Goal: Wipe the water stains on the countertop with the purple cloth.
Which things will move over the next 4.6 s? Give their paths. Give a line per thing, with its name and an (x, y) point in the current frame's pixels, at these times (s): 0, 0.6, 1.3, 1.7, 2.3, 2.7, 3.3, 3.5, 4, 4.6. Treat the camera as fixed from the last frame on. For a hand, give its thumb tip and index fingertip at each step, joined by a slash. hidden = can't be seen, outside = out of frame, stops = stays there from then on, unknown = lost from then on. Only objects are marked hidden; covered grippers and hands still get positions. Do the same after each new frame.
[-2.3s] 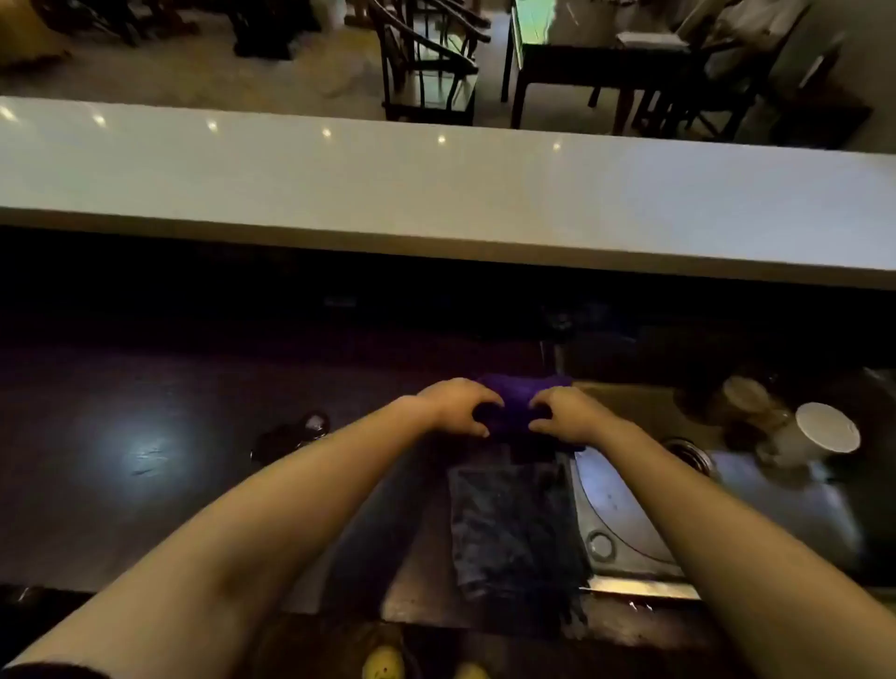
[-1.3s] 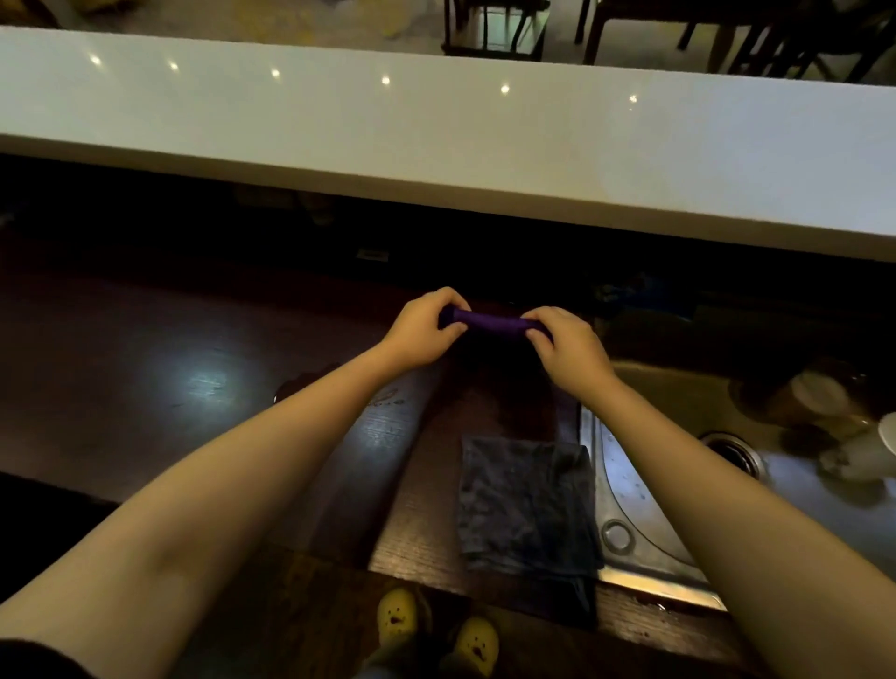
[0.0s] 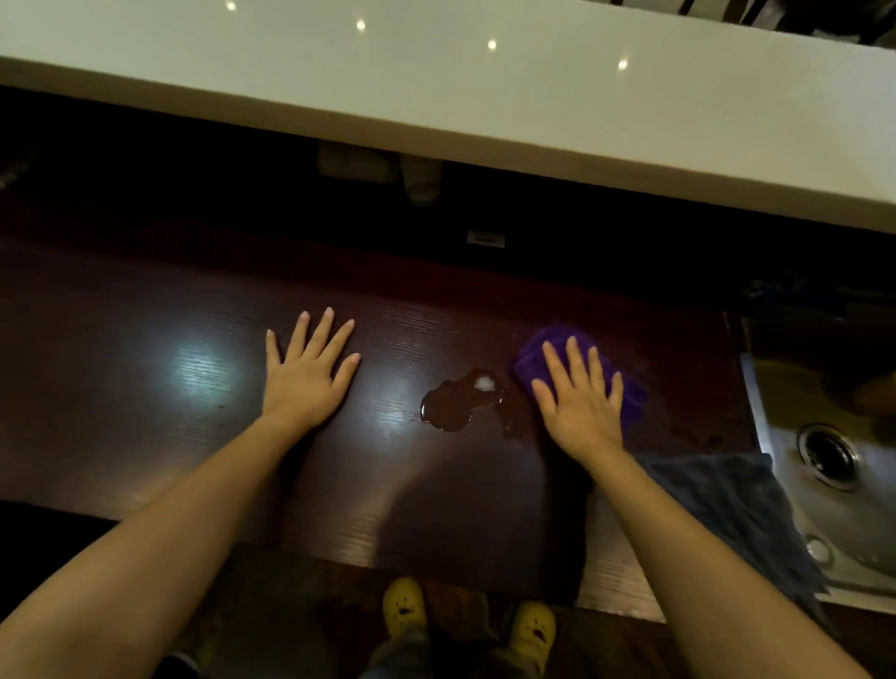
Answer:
purple cloth: (575, 379) (491, 372) (537, 415) (424, 407) (407, 294) (353, 440) (332, 274) (319, 336) (433, 473) (533, 460)
left hand: (353, 355)/(346, 320) (352, 354)/(346, 320) (328, 389)/(316, 350) (319, 383)/(316, 348) (298, 394)/(286, 353) (233, 409)/(222, 366) (232, 412)/(218, 371) (228, 414)/(216, 372) (248, 460)/(211, 413) (259, 457)/(215, 415)
right hand: (538, 382)/(550, 345) (459, 363)/(469, 333) (504, 435)/(512, 394) (397, 442)/(388, 401) (380, 306)/(381, 277) (325, 494)/(316, 444) (306, 290)/(307, 262) (290, 370)/(283, 336) (409, 522)/(395, 475) (495, 485)/(504, 438)

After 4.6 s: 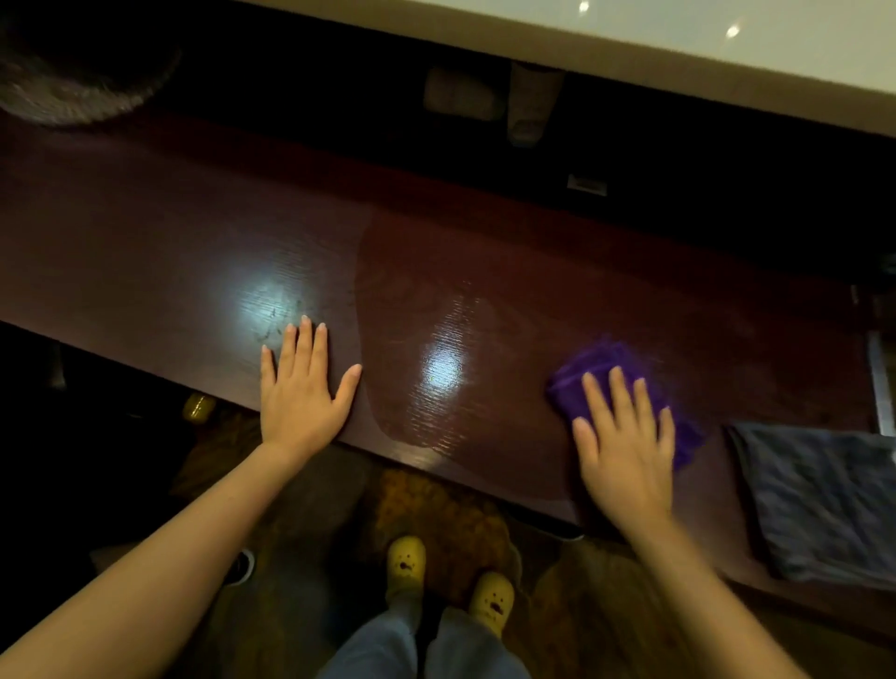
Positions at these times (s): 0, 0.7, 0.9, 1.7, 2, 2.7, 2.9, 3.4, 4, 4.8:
purple cloth: (622, 406) (388, 225) (385, 194) (373, 377) (515, 430) (699, 394) (676, 439) (714, 331) (655, 408) (689, 378)
left hand: (355, 365)/(317, 323) (322, 360)/(306, 317) (321, 359)/(304, 318) (301, 366)/(287, 332) (396, 416)/(382, 367) (541, 451)/(535, 395) (541, 449)/(534, 394) (545, 447)/(537, 393) (630, 402)/(638, 361) (680, 343)/(684, 322)
right hand: (580, 424)/(590, 383) (356, 244)/(358, 215) (354, 204)/(359, 179) (340, 419)/(326, 377) (487, 471)/(475, 422) (656, 406)/(666, 369) (634, 460)/(643, 417) (677, 328)/(686, 297) (614, 440)/(621, 384) (707, 367)/(722, 353)

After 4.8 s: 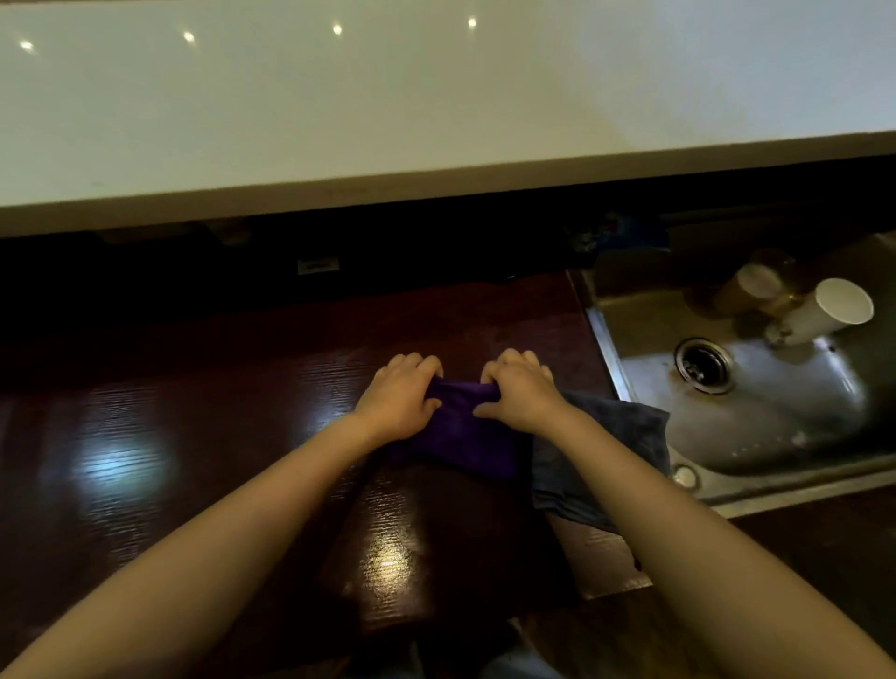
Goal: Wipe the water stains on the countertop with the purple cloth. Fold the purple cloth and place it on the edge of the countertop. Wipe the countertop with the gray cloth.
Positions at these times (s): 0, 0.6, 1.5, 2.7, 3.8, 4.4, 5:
purple cloth: (462, 424) (579, 274) (583, 338) stops
gray cloth: (602, 455) (602, 455) (602, 455) (525, 443) (480, 450) (451, 321) (452, 398)
left hand: (440, 397)/(439, 374) (539, 281)/(548, 251) (575, 385)/(574, 349) (481, 470)/(490, 443) (370, 484)/(345, 434) stops
right hand: (471, 408)/(481, 386) (621, 265)/(602, 251) (622, 336)/(624, 302) (581, 452)/(549, 426) (432, 488)/(423, 429) (398, 331)/(404, 289) (399, 414)/(411, 363)

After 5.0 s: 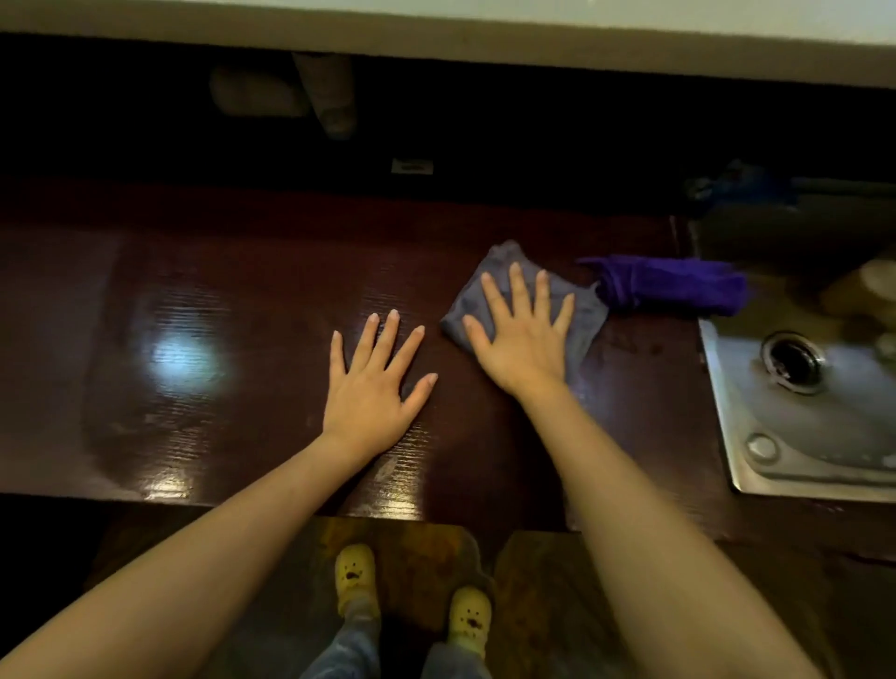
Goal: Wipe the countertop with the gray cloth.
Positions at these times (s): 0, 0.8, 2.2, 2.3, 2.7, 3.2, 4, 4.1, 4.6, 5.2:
gray cloth: (525, 316) (518, 431) (402, 398) (412, 388) (449, 318) (299, 443) (250, 244) (249, 232) (224, 283) (160, 337)
left hand: (430, 376)/(417, 326) (412, 365)/(407, 321) (254, 361)/(243, 313) (255, 359)/(243, 311) (255, 358)/(246, 312) (200, 369)/(193, 326) (165, 382)/(162, 339) (164, 380)/(162, 337) (160, 381)/(159, 338) (70, 409)/(69, 361)
right hand: (470, 318)/(490, 274) (451, 431)/(481, 377) (347, 423)/(352, 369) (361, 412)/(369, 358) (394, 317)/(419, 275) (234, 459)/(263, 396) (205, 257)/(216, 216) (204, 245)/(215, 206) (181, 298)/(189, 253) (108, 363)/(110, 315)

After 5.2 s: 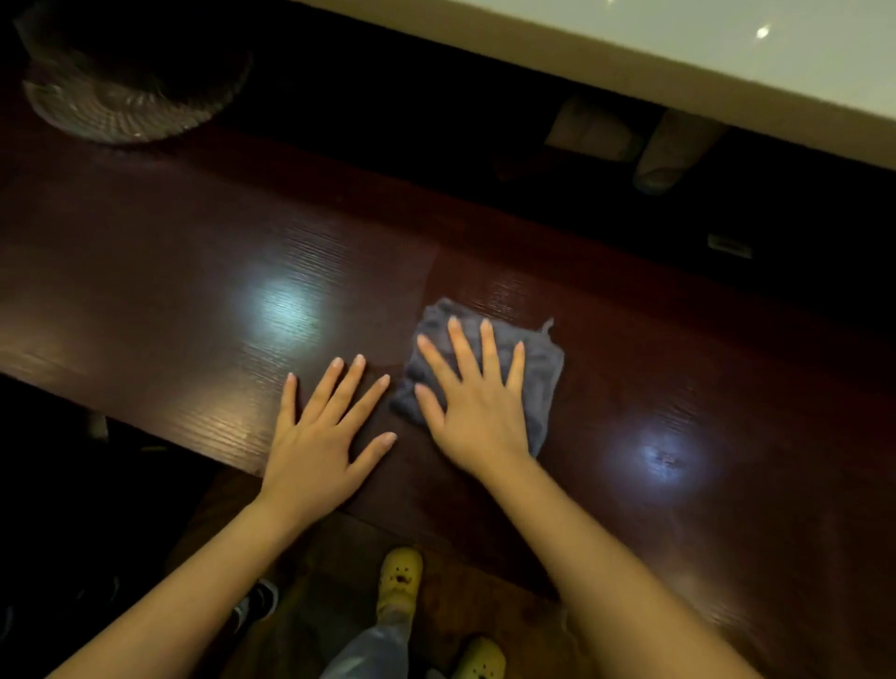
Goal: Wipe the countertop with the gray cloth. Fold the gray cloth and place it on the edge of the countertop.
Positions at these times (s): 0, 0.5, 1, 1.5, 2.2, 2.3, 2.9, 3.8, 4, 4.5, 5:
gray cloth: (480, 378) (459, 252) (411, 424) (491, 519) (753, 623) (774, 606) (767, 610) (894, 659) (882, 647) outside outside
left hand: (389, 433)/(382, 376) (387, 429)/(380, 374) (326, 409)/(305, 364) (417, 495)/(423, 443) (622, 565)/(632, 507) (621, 567)/(629, 509) (632, 578)/(627, 507) (892, 649)/(861, 563) outside/(817, 531) outside outside
right hand: (422, 390)/(426, 337) (405, 255)/(416, 215) (346, 452)/(344, 393) (427, 551)/(430, 478) (737, 629)/(765, 570) (762, 605)/(795, 553) (705, 602)/(714, 540) outside outside outside outside

